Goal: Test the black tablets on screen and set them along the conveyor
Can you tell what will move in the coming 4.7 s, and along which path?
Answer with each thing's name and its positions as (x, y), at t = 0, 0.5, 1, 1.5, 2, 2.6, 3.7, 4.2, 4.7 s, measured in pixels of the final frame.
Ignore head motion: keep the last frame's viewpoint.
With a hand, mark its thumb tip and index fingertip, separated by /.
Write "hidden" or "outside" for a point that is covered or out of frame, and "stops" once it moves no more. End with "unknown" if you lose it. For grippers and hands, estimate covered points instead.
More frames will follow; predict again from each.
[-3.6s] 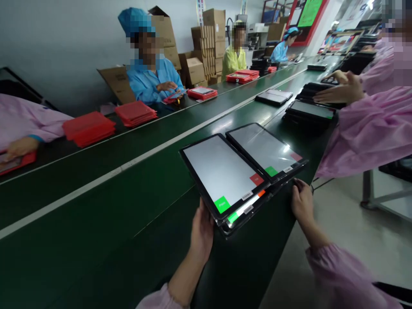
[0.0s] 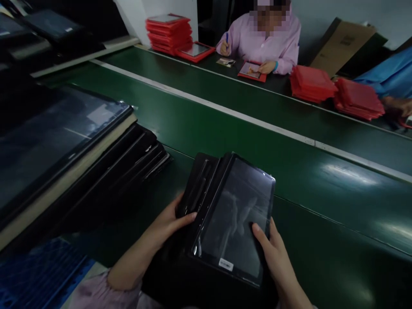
black tablet: (236, 219) (245, 217) (235, 227) (214, 214) (324, 262) (320, 253) (312, 212) (312, 212) (300, 235)
black tablet: (205, 206) (210, 205) (203, 201) (175, 182) (240, 217) (237, 223) (245, 223) (234, 203) (234, 203)
left hand: (200, 209)/(196, 192) (199, 205)/(195, 192) (175, 202)/(177, 190) (175, 183)/(164, 179) (231, 206)/(221, 189) (266, 192)/(264, 185) (276, 202)/(269, 191) (228, 265)/(249, 231) (226, 256)/(247, 223)
right hand: (251, 219)/(247, 214) (258, 221)/(255, 218) (251, 233)/(244, 218) (230, 227)/(223, 210) (340, 268)/(332, 269) (336, 247)/(336, 234) unknown

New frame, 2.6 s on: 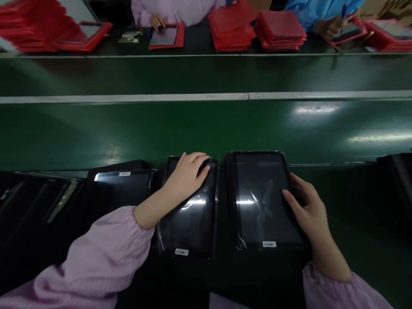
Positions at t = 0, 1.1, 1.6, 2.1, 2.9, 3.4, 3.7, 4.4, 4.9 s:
black tablet: (264, 200) (252, 164) (252, 164) (254, 189) (240, 191) stops
black tablet: (189, 208) (198, 203) (163, 194) stops
left hand: (206, 164)/(208, 157) (219, 170)/(214, 162) (183, 254)/(193, 213) (188, 243)/(198, 203) (157, 194)/(169, 179) (131, 227)/(150, 221) (130, 239)/(147, 235) (135, 246)/(152, 241) (139, 228)/(156, 221)

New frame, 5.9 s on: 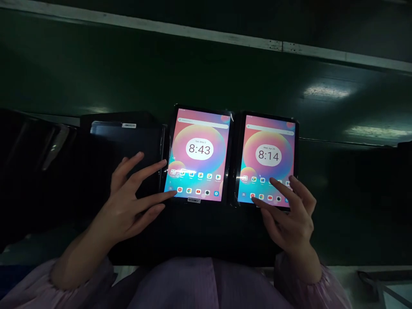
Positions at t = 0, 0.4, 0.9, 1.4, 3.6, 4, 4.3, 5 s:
left hand: (157, 197)/(175, 196) (155, 191)/(171, 191) (151, 191)/(167, 192) (151, 190)/(167, 191) unknown
right hand: (264, 202)/(251, 198) (261, 199)/(250, 196) (268, 201)/(256, 198) (269, 199)/(258, 198) (267, 173)/(256, 170) (314, 158)/(298, 156) (300, 158)/(286, 154) (234, 152)/(228, 156)

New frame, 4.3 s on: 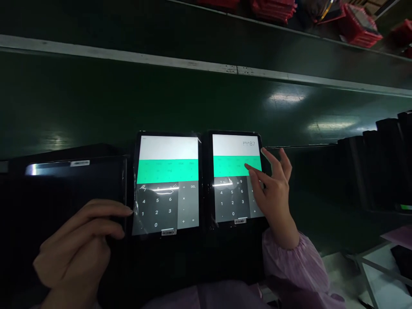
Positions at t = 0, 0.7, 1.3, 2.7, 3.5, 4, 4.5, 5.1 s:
right hand: (255, 169)/(246, 165) (195, 173)/(194, 174) (196, 167)/(203, 183) (211, 161)/(214, 174) (254, 147)/(246, 157) (242, 153)/(241, 170) (233, 162)/(244, 182) (246, 150)/(238, 156)

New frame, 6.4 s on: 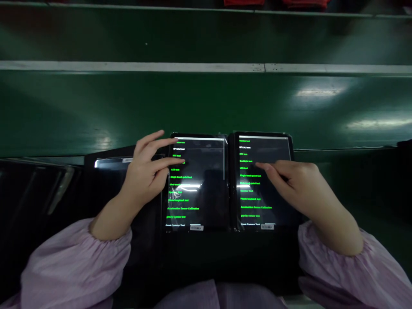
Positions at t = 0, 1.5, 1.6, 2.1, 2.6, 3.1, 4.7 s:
black tablet: (265, 181) (289, 190) (292, 188) (386, 194) (390, 185) stops
black tablet: (198, 183) (239, 186) (242, 185) (365, 202) (355, 215) stops
black tablet: (111, 191) (111, 191) (111, 191) (111, 191) (143, 206) (182, 189) (206, 219)
left hand: (163, 158)/(184, 162) (202, 152)/(211, 129) (202, 152)/(211, 129) (330, 171)/(298, 149) (102, 179)/(100, 159) (115, 194)/(124, 183) (178, 199)/(196, 204)
right hand: (261, 163)/(274, 187) (311, 177)/(313, 163) (315, 176)/(316, 163) outside (301, 205)/(298, 187) (182, 213)/(192, 190) outside/(259, 199)

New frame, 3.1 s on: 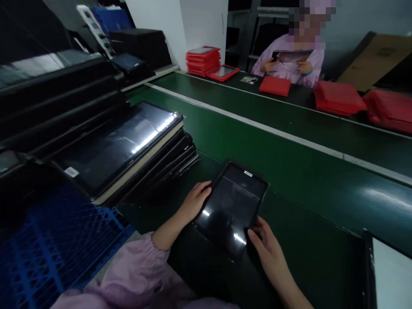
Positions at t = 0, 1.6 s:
black tablet: (230, 209) (243, 247)
left hand: (209, 185)/(211, 181) (244, 213)/(248, 227)
right hand: (248, 223)/(246, 214) outside/(328, 247)

